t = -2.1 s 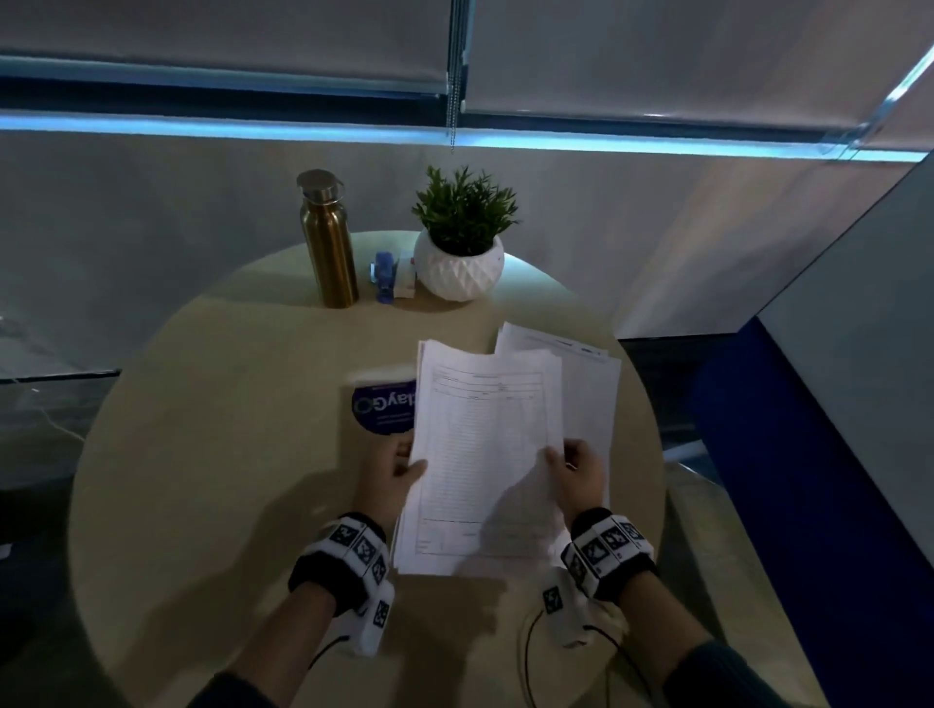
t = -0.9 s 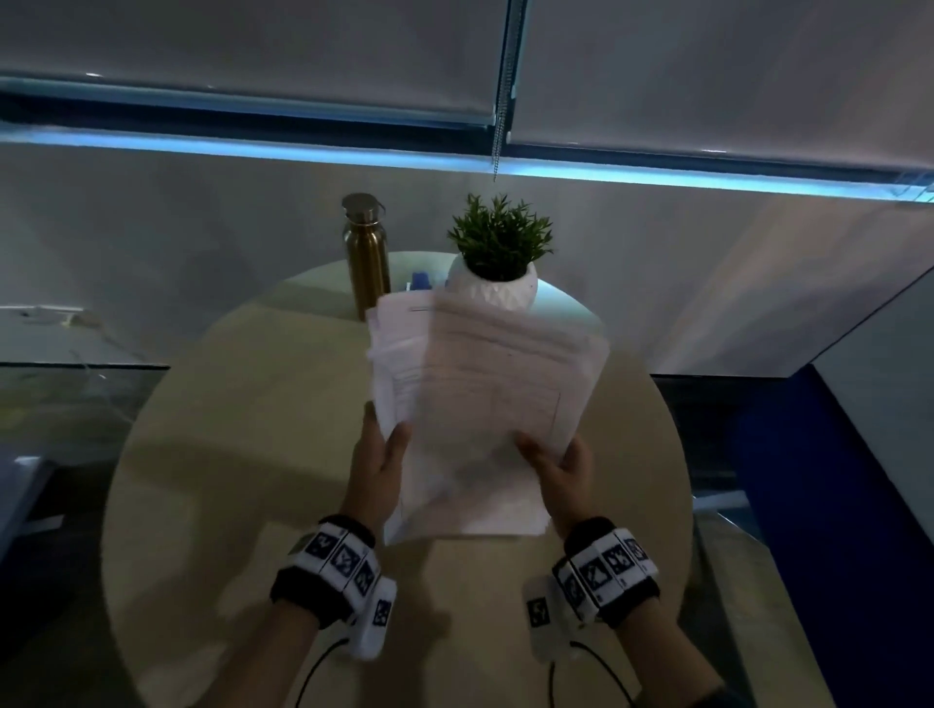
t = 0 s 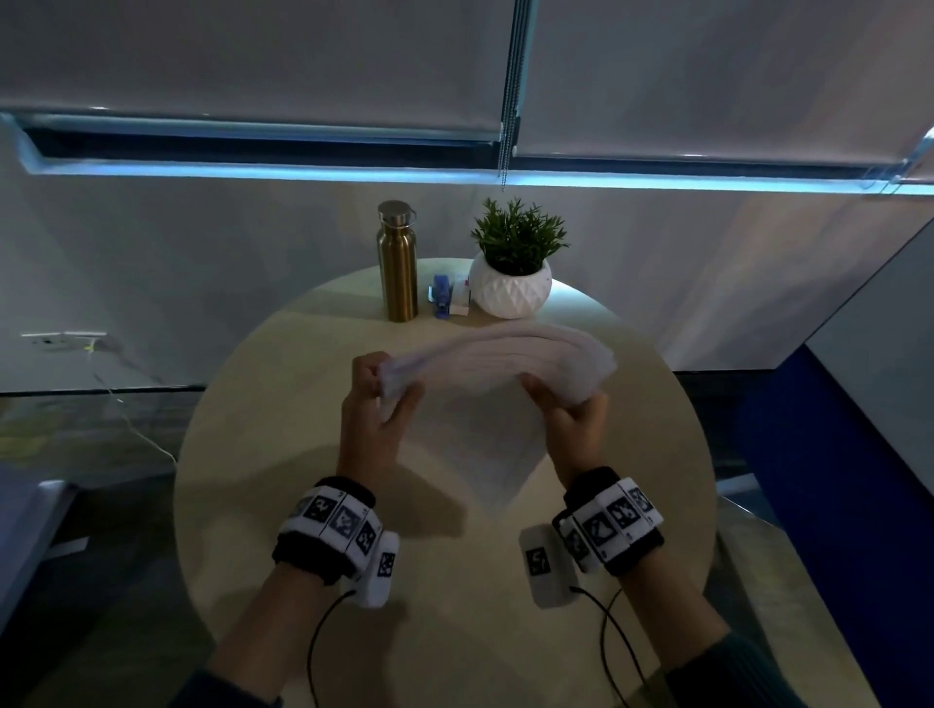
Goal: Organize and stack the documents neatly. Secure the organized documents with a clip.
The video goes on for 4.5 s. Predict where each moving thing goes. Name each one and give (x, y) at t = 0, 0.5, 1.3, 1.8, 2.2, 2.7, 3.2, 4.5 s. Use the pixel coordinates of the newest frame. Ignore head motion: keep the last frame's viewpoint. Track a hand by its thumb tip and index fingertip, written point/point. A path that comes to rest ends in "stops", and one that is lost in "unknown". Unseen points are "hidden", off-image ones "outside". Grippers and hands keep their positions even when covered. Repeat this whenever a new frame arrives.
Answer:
stack of printed documents: (492, 401) (484, 440) (450, 464) (455, 442) (458, 446) stops
left hand: (415, 384)/(396, 367) (396, 464)/(388, 455) (386, 475)/(370, 459) (395, 461)/(374, 443) (346, 425)/(357, 427) (340, 424)/(341, 422) (338, 425)/(343, 424) (359, 447)/(353, 411)
right hand: (529, 379)/(536, 369) (555, 433)/(560, 426) (526, 467)/(537, 444) (504, 457)/(525, 421) (570, 407)/(536, 417) (579, 403)/(544, 419) (561, 420)/(567, 421) (510, 459)/(520, 439)

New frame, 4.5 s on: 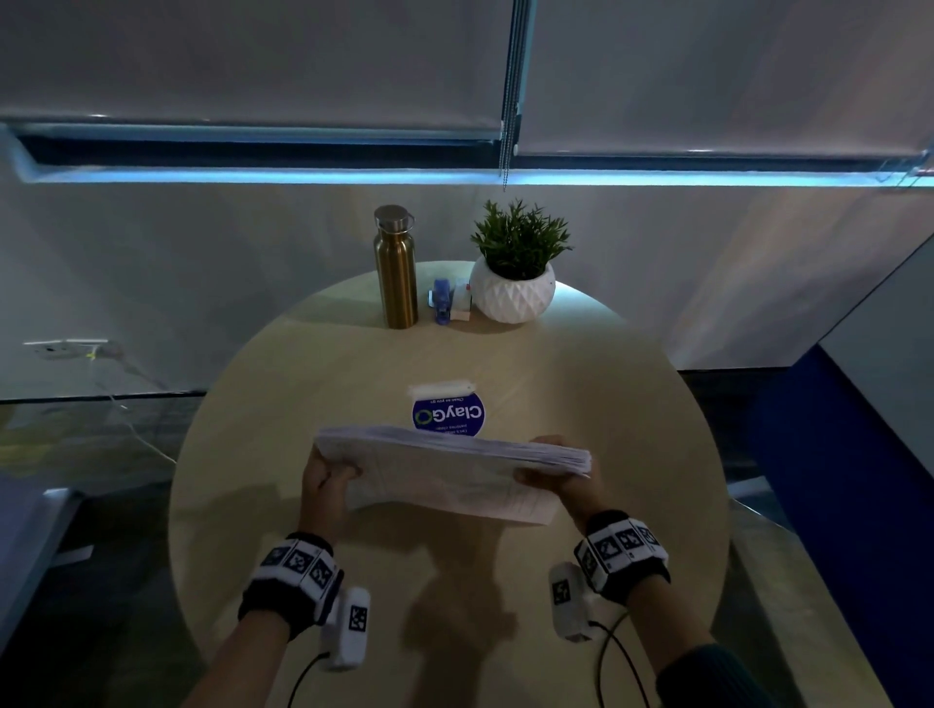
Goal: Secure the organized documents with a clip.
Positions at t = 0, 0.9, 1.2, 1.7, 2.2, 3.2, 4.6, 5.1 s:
stack of printed documents: (454, 470) (454, 471) (450, 548) stops
small metal paper clip: hidden hidden (653, 568) (658, 566) (663, 564) hidden hidden (457, 453)
left hand: (355, 465)/(349, 427) (360, 488)/(350, 461) (363, 550)/(355, 536) (428, 645)/(447, 573) (433, 644)/(450, 579) (432, 483)/(436, 468) (435, 468)/(442, 465) (429, 470)/(434, 475)
right hand: (512, 477)/(523, 454) (526, 471)/(533, 460) (548, 531)/(545, 512) (648, 565)/(655, 546) (662, 572)/(657, 571) (417, 671)/(417, 666) (428, 629)/(417, 613) (466, 458)/(461, 444)

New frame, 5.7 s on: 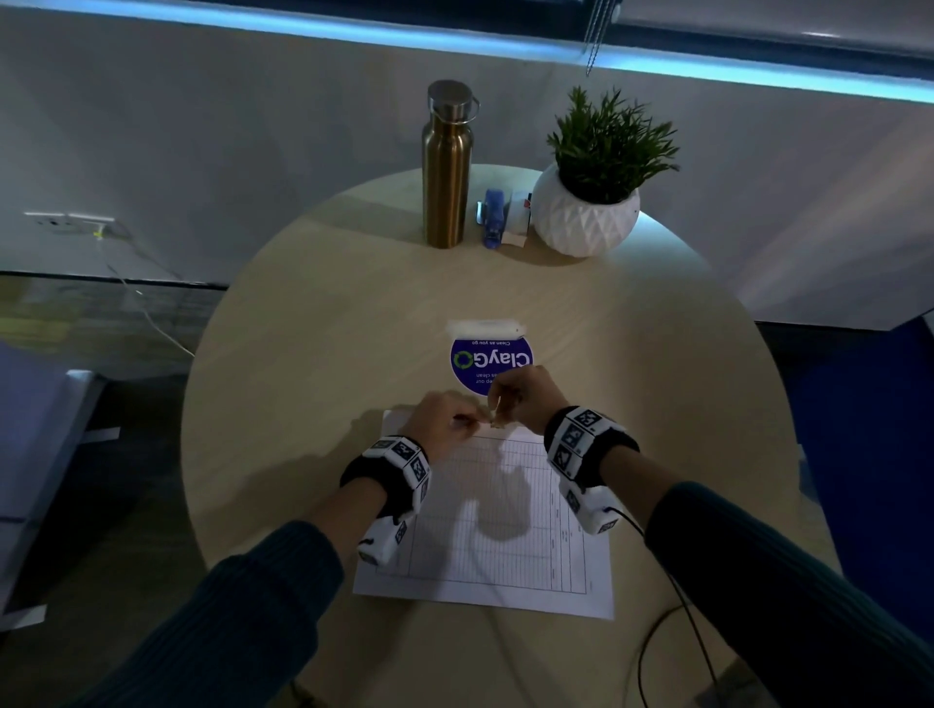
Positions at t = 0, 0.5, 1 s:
right hand: (513, 411)/(497, 414) (493, 426)/(493, 419) (493, 443)/(490, 430)

